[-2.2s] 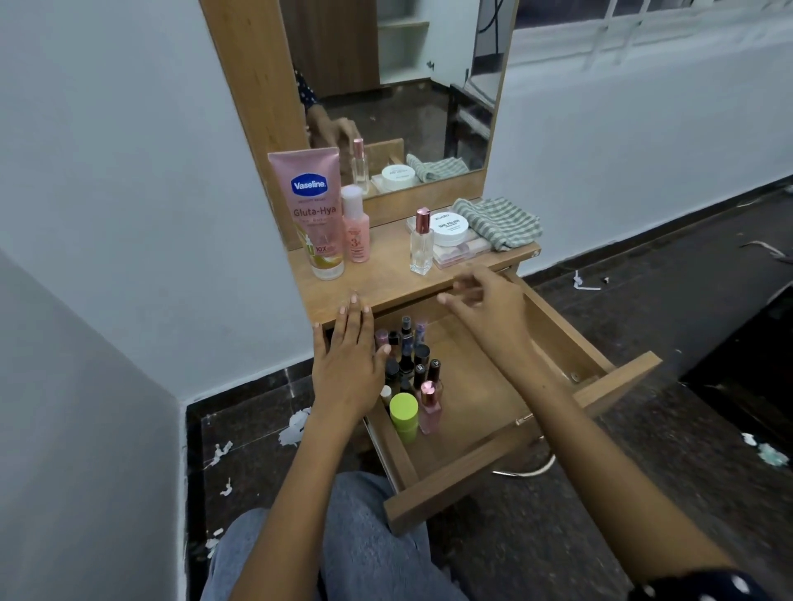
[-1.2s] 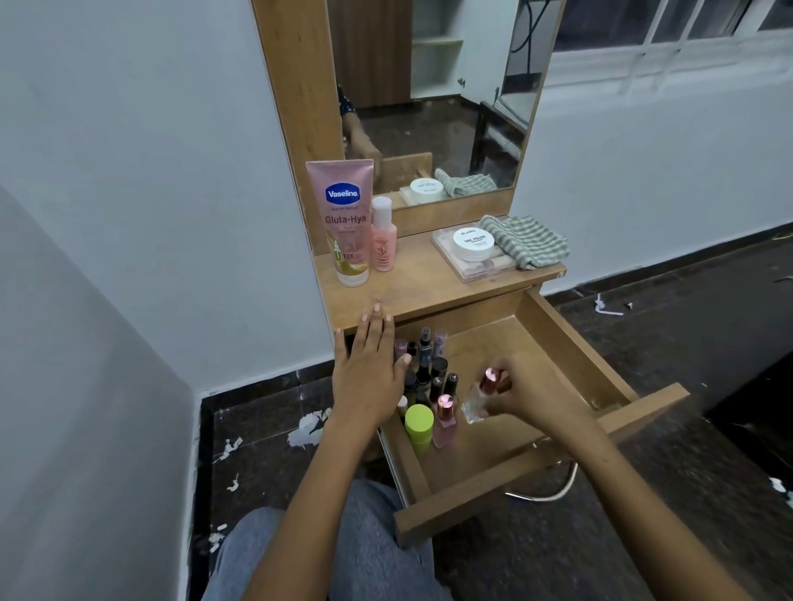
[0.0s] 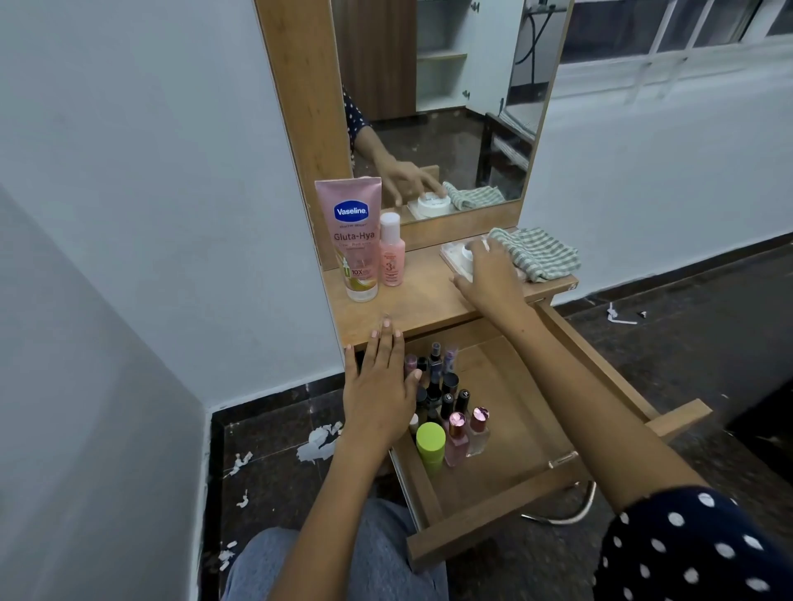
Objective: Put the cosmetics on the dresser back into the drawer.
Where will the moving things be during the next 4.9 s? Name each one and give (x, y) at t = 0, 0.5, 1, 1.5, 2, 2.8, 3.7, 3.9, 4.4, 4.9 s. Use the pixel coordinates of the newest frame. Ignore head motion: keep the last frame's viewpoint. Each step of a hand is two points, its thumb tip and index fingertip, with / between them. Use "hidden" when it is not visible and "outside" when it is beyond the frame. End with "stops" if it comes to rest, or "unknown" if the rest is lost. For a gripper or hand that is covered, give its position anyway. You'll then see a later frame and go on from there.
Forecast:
round white jar: (472, 253) (424, 288) (408, 299) (408, 299) (408, 299) (408, 299) (408, 299) (408, 299) (408, 299) (434, 305)
clear flat plastic case: (463, 261) (463, 261) (478, 265) (458, 281) (465, 292) (501, 357) (522, 357) (523, 357) (512, 368) (512, 368)
right hand: (455, 278)/(470, 249) (423, 305)/(426, 290) (459, 296)/(475, 278) (454, 336)/(461, 286) (488, 329)/(474, 304) (549, 377)/(533, 359) (508, 391)/(491, 377) (513, 389)/(492, 374) (435, 314)/(424, 292) (428, 323)/(445, 303)

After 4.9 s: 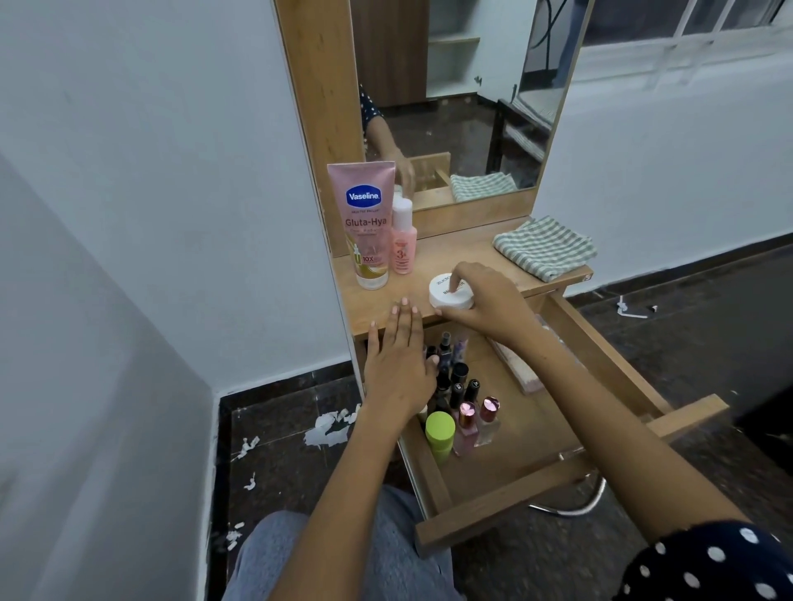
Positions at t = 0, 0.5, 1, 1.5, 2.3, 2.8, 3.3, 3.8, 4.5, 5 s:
round white jar: (450, 292) (545, 356) (561, 393) (569, 395) (579, 399) stops
small pink bottle with white cap: (403, 239) (403, 239) (403, 239) (403, 239) (426, 242) (535, 339) (516, 455) (483, 468) stops
pink Vaseline lotion tube: (367, 224) (367, 224) (367, 224) (367, 224) (367, 224) (367, 224) (367, 224) (367, 224) (367, 224) (384, 223)
left hand: (432, 345)/(412, 297) (431, 345)/(411, 297) (433, 343)/(410, 296) (433, 343)/(411, 297) (435, 341)/(412, 294) (434, 343)/(411, 297) (434, 344)/(411, 299) (434, 345)/(411, 300) (396, 287)/(377, 243) (375, 197)/(366, 162)
right hand: (439, 312)/(456, 292) (537, 377)/(556, 359) (549, 401)/(566, 382) (470, 332)/(478, 334) (422, 252)/(437, 237) (542, 349)/(536, 331) (538, 442)/(520, 437) (520, 445)/(509, 441) (412, 280)/(425, 246) (381, 264)/(409, 221)

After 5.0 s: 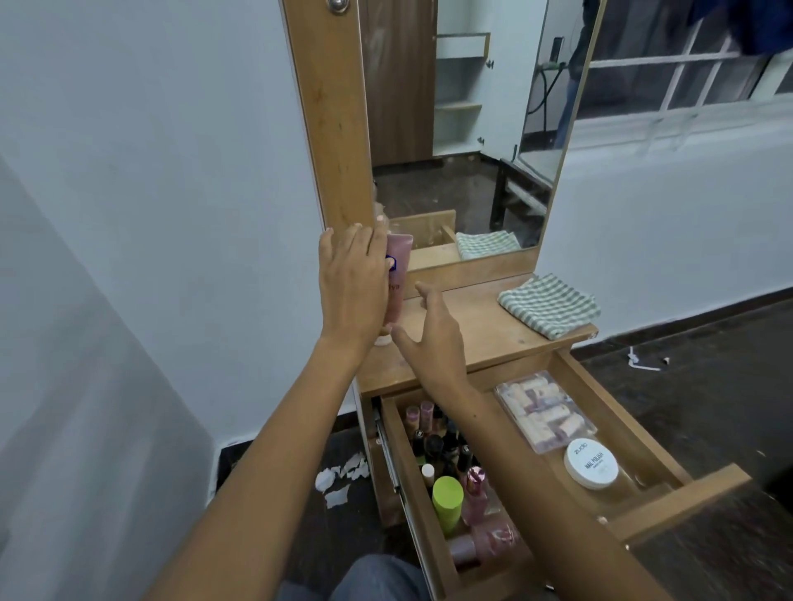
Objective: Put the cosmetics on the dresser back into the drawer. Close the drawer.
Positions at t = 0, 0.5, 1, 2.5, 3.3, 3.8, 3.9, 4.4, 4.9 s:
pink Vaseline lotion tube: (393, 284) (470, 306) (575, 410) (512, 441) (515, 459) (515, 459) (515, 459) (515, 459) hidden
wooden drawer with metal handle: (540, 477) (540, 477) (540, 477) (540, 477) (540, 477) (531, 465) (529, 462) (493, 403) (477, 390)
left hand: (385, 262)/(377, 230) (456, 244)/(448, 245) (460, 400)/(443, 364) (448, 405)/(436, 364) outside/(558, 518) outside/(508, 590) outside/(500, 578) (502, 553)/(463, 484) (457, 447)/(432, 403)
right hand: (389, 323)/(417, 282) (433, 329)/(486, 283) (561, 447)/(571, 399) (503, 442)/(507, 414) (595, 465)/(584, 446) outside/(560, 551) outside/(554, 540) (505, 502)/(508, 452) (465, 431)/(469, 396)

